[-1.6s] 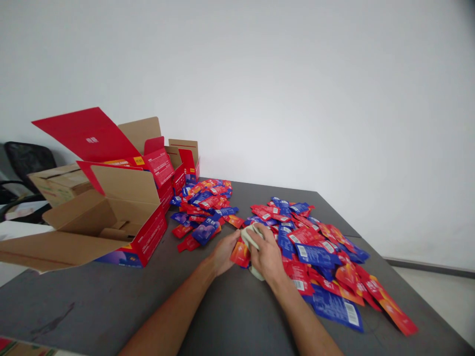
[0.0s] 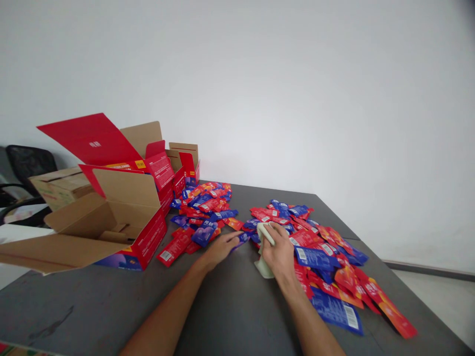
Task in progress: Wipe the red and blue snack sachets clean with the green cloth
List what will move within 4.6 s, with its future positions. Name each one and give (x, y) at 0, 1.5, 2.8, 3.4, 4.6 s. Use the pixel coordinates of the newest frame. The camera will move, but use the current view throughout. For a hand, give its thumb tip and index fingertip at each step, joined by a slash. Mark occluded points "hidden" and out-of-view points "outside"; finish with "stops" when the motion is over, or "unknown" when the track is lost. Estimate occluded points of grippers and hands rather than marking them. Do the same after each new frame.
pale green cloth: (263, 251) (257, 251) (239, 260) (268, 262) (266, 264)
blue snack sachet: (239, 240) (241, 241) (234, 239) (191, 235) (192, 233)
left hand: (292, 243)/(297, 235) (292, 243)/(298, 233) (282, 230)/(292, 230) (274, 235)/(276, 222) unknown
right hand: (319, 238)/(314, 228) (313, 239)/(308, 229) (298, 269)/(281, 259) (321, 244)/(315, 236) (319, 244)/(313, 238)

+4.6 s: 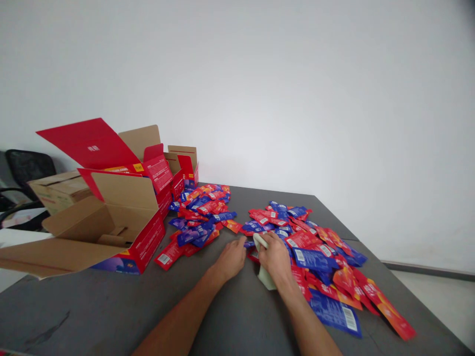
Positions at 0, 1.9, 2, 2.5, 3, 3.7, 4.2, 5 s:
pale green cloth: (263, 267) hidden (234, 258) (238, 264) (239, 256) (241, 254) (247, 267) (264, 272)
blue snack sachet: hidden (233, 236) (231, 232) (225, 238) (232, 241) (234, 240) (221, 231) (209, 252)

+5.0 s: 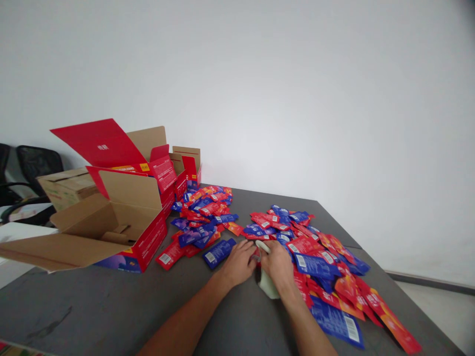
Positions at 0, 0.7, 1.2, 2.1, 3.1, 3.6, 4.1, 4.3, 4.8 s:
pale green cloth: (265, 274) (264, 271) (241, 257) (253, 258) (243, 262) (253, 256) (245, 264) (252, 273) (267, 272)
red snack sachet: (257, 254) (252, 249) (243, 231) (241, 251) (236, 244) (242, 252) (229, 229) (226, 234) (219, 244)
left hand: (306, 265)/(314, 254) (301, 262)/(301, 254) (290, 239)/(297, 235) (287, 236)/(299, 236) (284, 235)/(291, 239) (288, 236)/(301, 239) (284, 235)/(285, 227) (282, 247)/(285, 235) (306, 242)/(311, 244)
right hand: (317, 251)/(314, 248) (314, 249)/(312, 246) (294, 260)/(285, 251) (304, 250)/(298, 240) (292, 256)/(287, 246) (305, 250)/(299, 239) (296, 263)/(286, 256) (303, 261)/(295, 256) (318, 252)/(314, 250)

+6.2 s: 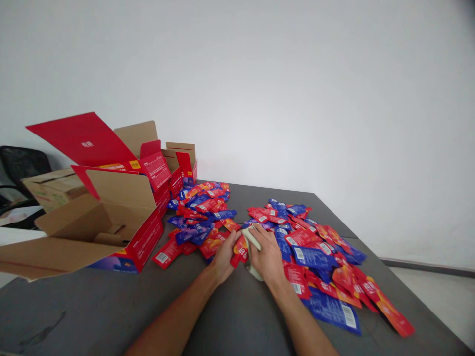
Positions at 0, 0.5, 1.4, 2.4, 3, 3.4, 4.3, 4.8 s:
pale green cloth: (252, 249) (245, 253) (242, 260) (248, 261) (262, 265) (270, 262) (265, 265) (255, 244)
red and orange snack sachet: (240, 251) (239, 246) (233, 241) (232, 227) stops
blue snack sachet: hidden hidden hidden hidden (255, 226) (263, 225) (252, 238) (242, 249)
left hand: (288, 233)/(300, 233) (286, 231)/(296, 231) (287, 235)/(288, 232) (285, 233)/(284, 222) (288, 239)/(291, 231) (311, 236)/(316, 229) unknown
right hand: (305, 245)/(298, 234) (298, 249)/(290, 239) (296, 247)/(291, 237) (302, 256)/(291, 249) (317, 250)/(313, 247) (322, 246)/(319, 245) (320, 246)/(317, 246) (310, 244)/(303, 232)

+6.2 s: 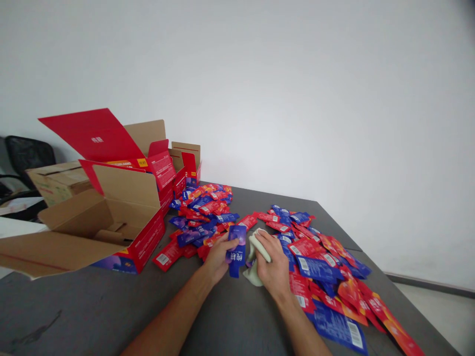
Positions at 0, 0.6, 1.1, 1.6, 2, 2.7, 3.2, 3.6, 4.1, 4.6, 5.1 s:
pale green cloth: (255, 258) (249, 258) (261, 264) (269, 270) (267, 271) (257, 251) (241, 258) (260, 259) (247, 265) (251, 254) (239, 264)
blue snack sachet: (237, 249) (241, 264) (218, 225) (211, 234) stops
blue snack sachet: hidden hidden (254, 261) (259, 260) (257, 250) (246, 262) (244, 249) (244, 252) (239, 253) (241, 255) (238, 241)
left hand: (292, 244)/(292, 240) (292, 238)/(303, 243) (278, 230)/(278, 220) (306, 257)/(309, 248) (312, 270)/(310, 263) (302, 265)/(308, 241) (288, 235)/(301, 237) (295, 246)/(297, 232) (294, 241)/(298, 240) (294, 241)/(303, 243) (289, 237)/(300, 234)
right hand: (313, 252)/(306, 240) (305, 258)/(294, 246) (320, 254)/(310, 242) (328, 255)/(320, 245) (325, 258)/(316, 246) (313, 253)/(305, 239) (297, 263)/(284, 250) (316, 245)/(313, 236) (303, 252)/(300, 242) (306, 256)/(298, 243) (296, 272)/(280, 266)

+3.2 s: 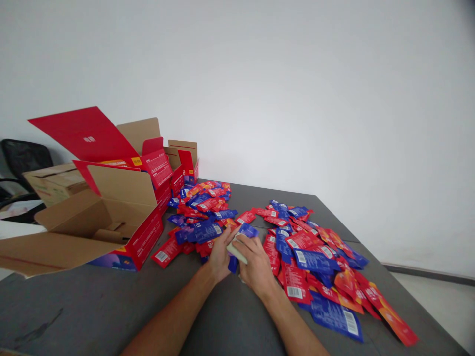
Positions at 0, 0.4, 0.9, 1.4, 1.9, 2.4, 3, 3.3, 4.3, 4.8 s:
pale green cloth: (237, 253) (257, 254) (244, 260) (247, 250) (236, 260) (255, 265) (263, 259) (261, 259) (256, 249) (234, 257)
blue snack sachet: (240, 245) (241, 248) (236, 248) (238, 251) (235, 238) (204, 225) (208, 229) stops
red snack sachet: (246, 218) (246, 218) (246, 218) (246, 218) (246, 218) (246, 218) (252, 214) (258, 223) (243, 250) (239, 233)
left hand: (284, 230)/(297, 231) (292, 241)/(293, 227) (291, 236)/(295, 234) (291, 236)/(300, 238) (285, 232)/(296, 229) (267, 230)/(271, 217) (306, 231)/(306, 225) (308, 231)/(310, 231) (292, 236)/(305, 235) (279, 227)/(294, 226)
right hand: (294, 257)/(280, 245) (312, 239)/(310, 230) (299, 246)/(296, 237) (302, 250)/(295, 237) (293, 265)/(277, 260) (313, 252)/(301, 241) (319, 244)/(312, 236) (319, 242)/(313, 235) (310, 244)/(304, 232) (292, 263)/(275, 256)

